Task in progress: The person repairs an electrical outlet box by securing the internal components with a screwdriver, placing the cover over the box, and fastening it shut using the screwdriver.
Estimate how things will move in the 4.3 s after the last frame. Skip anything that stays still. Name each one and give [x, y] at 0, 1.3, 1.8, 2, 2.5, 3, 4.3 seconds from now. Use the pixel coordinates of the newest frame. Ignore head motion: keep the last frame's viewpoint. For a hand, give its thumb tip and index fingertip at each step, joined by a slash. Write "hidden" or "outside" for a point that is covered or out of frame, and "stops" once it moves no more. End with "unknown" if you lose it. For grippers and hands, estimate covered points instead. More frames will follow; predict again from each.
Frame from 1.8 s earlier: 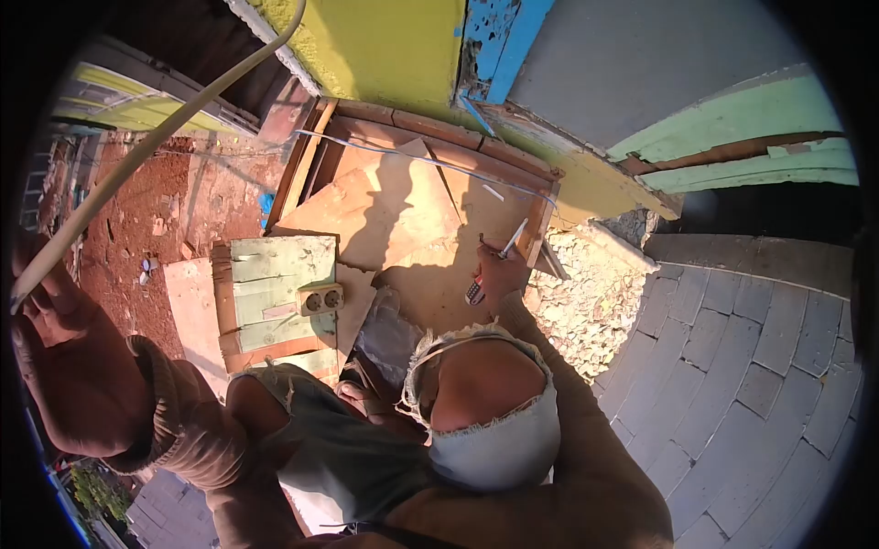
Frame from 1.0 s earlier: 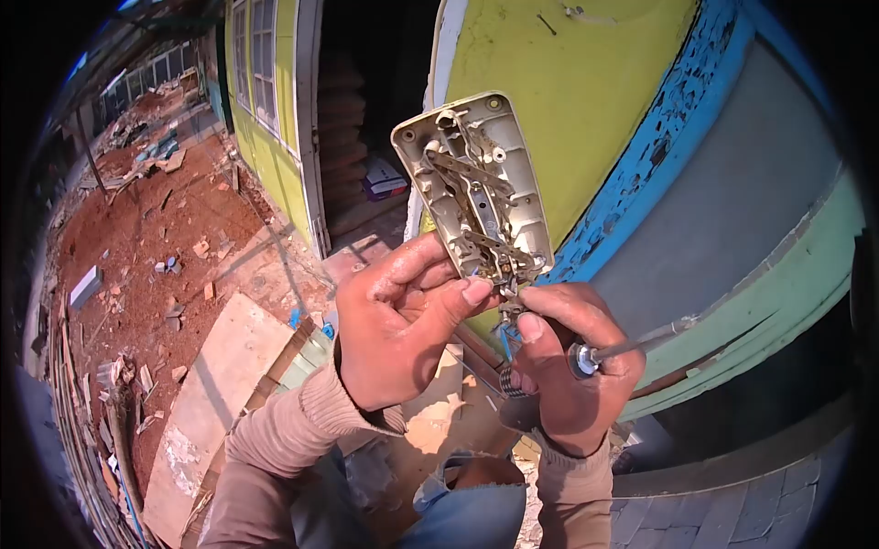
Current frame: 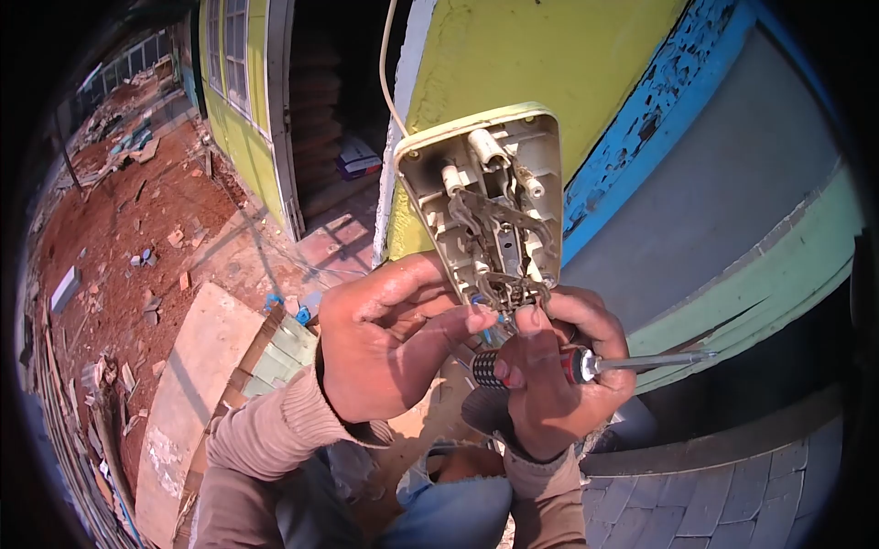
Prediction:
open cream outlet box base with cord: [488, 206] [419, 167] [396, 149] [388, 143] [384, 141] [418, 151] [358, 143]
screwdriver with stars-and-stripes handle: [584, 365] [531, 371] [534, 339] [522, 339] [519, 312] [498, 310] [482, 305]
left hand: [473, 324]/[478, 267] [438, 252]/[414, 213] [411, 232]/[393, 191] [407, 225]/[388, 186] [400, 220]/[381, 184] [406, 232]/[389, 193] [380, 217]/[355, 180]
right hand: [524, 321]/[542, 303] [538, 389]/[531, 306] [524, 373]/[525, 322] [535, 375]/[540, 313] [541, 368]/[546, 305] [566, 390]/[604, 335] [539, 418]/[654, 366]

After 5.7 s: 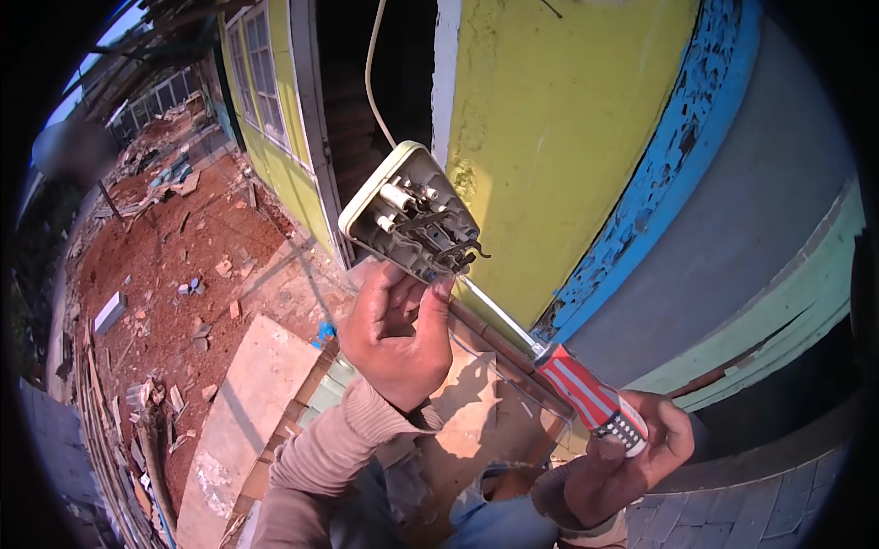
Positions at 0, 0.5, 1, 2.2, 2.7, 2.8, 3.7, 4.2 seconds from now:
open cream outlet box base with cord: [411, 213] [409, 214] [411, 220] [411, 228] [417, 235] [414, 232] [444, 235] [471, 242]
screwdriver with stars-and-stripes handle: [555, 364] [549, 360] [550, 355] [548, 363] [546, 365] [541, 368] [546, 403] [525, 371]
left hand: [438, 281]/[412, 248] [436, 283]/[409, 251] [436, 286]/[414, 259] [439, 289]/[417, 265] [437, 295]/[420, 274] [433, 291]/[414, 270] [455, 303]/[438, 276] [468, 321]/[462, 288]
right hand: [596, 450]/[671, 403] [591, 439]/[665, 394] [610, 430]/[667, 385] [595, 427]/[668, 375] [575, 434]/[654, 378] [574, 442]/[647, 382] [581, 433]/[614, 418] [529, 341]/[552, 302]

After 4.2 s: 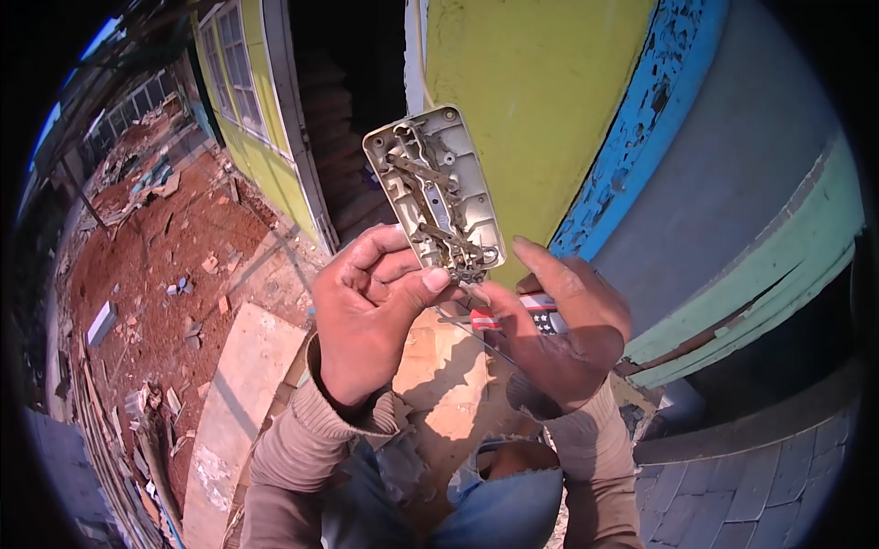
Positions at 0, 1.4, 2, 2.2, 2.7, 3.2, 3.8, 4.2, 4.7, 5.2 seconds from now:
open cream outlet box base with cord: [434, 192] [324, 193] [339, 221] [345, 225] [344, 222] [345, 220] [407, 239] [433, 186] [466, 184] [460, 197]
screwdriver with stars-and-stripes handle: [497, 317] [511, 436] [511, 426] [512, 424] [512, 420] [511, 432] [572, 417] [623, 393] [591, 306] [576, 293]
small metal screw: hidden hidden hidden hidden hidden hidden hidden [591, 372] [527, 276] [512, 271]
left hand: [436, 269]/[428, 239] [312, 220]/[338, 204] [328, 243]/[346, 217] [331, 250]/[348, 223] [331, 256]/[352, 233] [336, 248]/[351, 221] [401, 278]/[416, 250] [454, 265]/[450, 233] [486, 277]/[474, 245] [475, 275]/[476, 246]
right hand: [500, 288]/[518, 243] [497, 442]/[498, 442] [503, 423]/[510, 423] [505, 420]/[512, 422] [506, 417]/[513, 417] [499, 431]/[501, 430] [559, 413]/[558, 410] [589, 382]/[598, 378] [530, 298]/[536, 284] [516, 286]/[516, 280]

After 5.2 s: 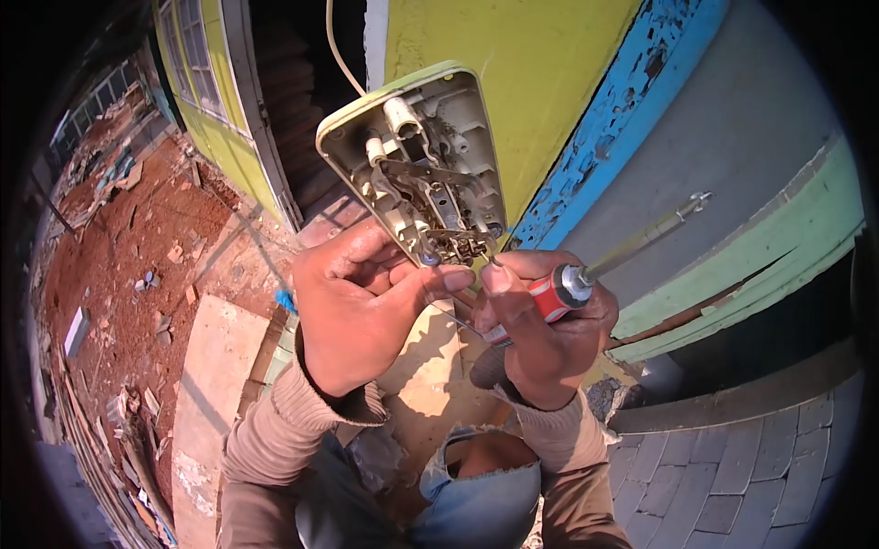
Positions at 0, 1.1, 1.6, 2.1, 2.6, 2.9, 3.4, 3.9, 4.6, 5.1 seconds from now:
open cream outlet box base with cord: [419, 165] [440, 187] [467, 188] [462, 191] [404, 112] [423, 108] [457, 127] [463, 130] [475, 144] [512, 187]
screwdriver with stars-and-stripes handle: [570, 287] [558, 320] [580, 341] [582, 338] [575, 321] [541, 340] [543, 326] [546, 329] [560, 328] [609, 260]
left hand: [440, 264]/[441, 227] [464, 245]/[464, 214] [491, 255]/[486, 218] [482, 251]/[481, 220] [460, 189]/[445, 164] [473, 195]/[445, 198] [486, 223]/[473, 189] [484, 225]/[474, 197] [497, 231]/[482, 208] [520, 259]/[516, 246]
right hand: [493, 278]/[493, 269] [557, 285]/[583, 284] [578, 296]/[602, 290] [591, 294]/[601, 293] [563, 357]/[571, 310] [532, 374]/[559, 318] [537, 361]/[556, 314] [543, 360]/[558, 316] [554, 357]/[558, 322] [550, 259]/[544, 258]

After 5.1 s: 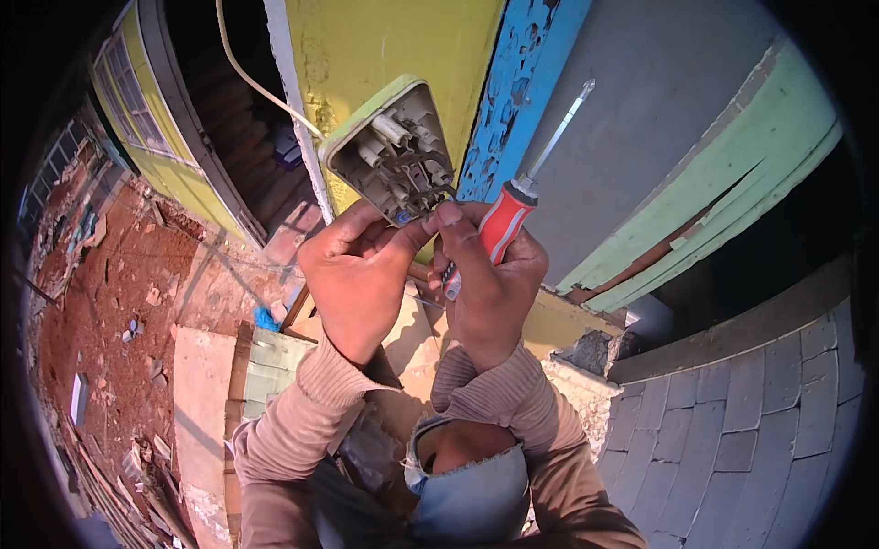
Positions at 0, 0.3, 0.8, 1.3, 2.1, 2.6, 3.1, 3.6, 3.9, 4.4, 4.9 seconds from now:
open cream outlet box base with cord: [391, 151] [408, 156] [444, 205] [474, 220] hidden hidden hidden hidden hidden hidden hidden
screwdriver with stars-and-stripes handle: [516, 200] [529, 202] [514, 231] [498, 254] [474, 338] [469, 355] [469, 360] [465, 356] [465, 356] [470, 354] [508, 346]
left hand: [417, 222]/[410, 210] [427, 231]/[422, 208] [447, 238]/[440, 226] [448, 230]/[447, 212] [394, 219]/[394, 203] [371, 208]/[370, 192] [342, 222]/[340, 202] [348, 225]/[346, 205] [354, 224]/[349, 202] [355, 220]/[347, 196] [359, 191]/[354, 165]
right hand: [443, 214]/[442, 216] [458, 219]/[455, 221] [473, 237]/[473, 236] [485, 234]/[476, 231] [462, 356]/[468, 355] [469, 356]/[474, 354] [468, 365]/[473, 358] [469, 367]/[474, 361] [469, 365]/[474, 359] [465, 373]/[471, 371] [480, 363]/[480, 363]

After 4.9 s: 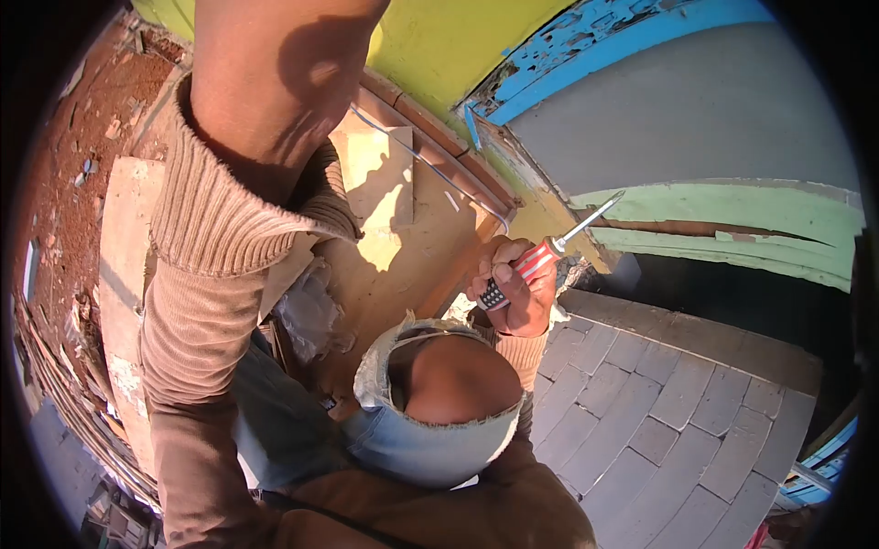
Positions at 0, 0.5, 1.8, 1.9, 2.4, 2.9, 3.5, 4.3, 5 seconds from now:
screwdriver with stars-and-stripes handle: [543, 255] [629, 294] [841, 242] [841, 237] [763, 146] [621, 111] [648, 108] [736, 152] [732, 125]
right hand: [499, 263]/[496, 263] [582, 306]/[573, 287] unknown

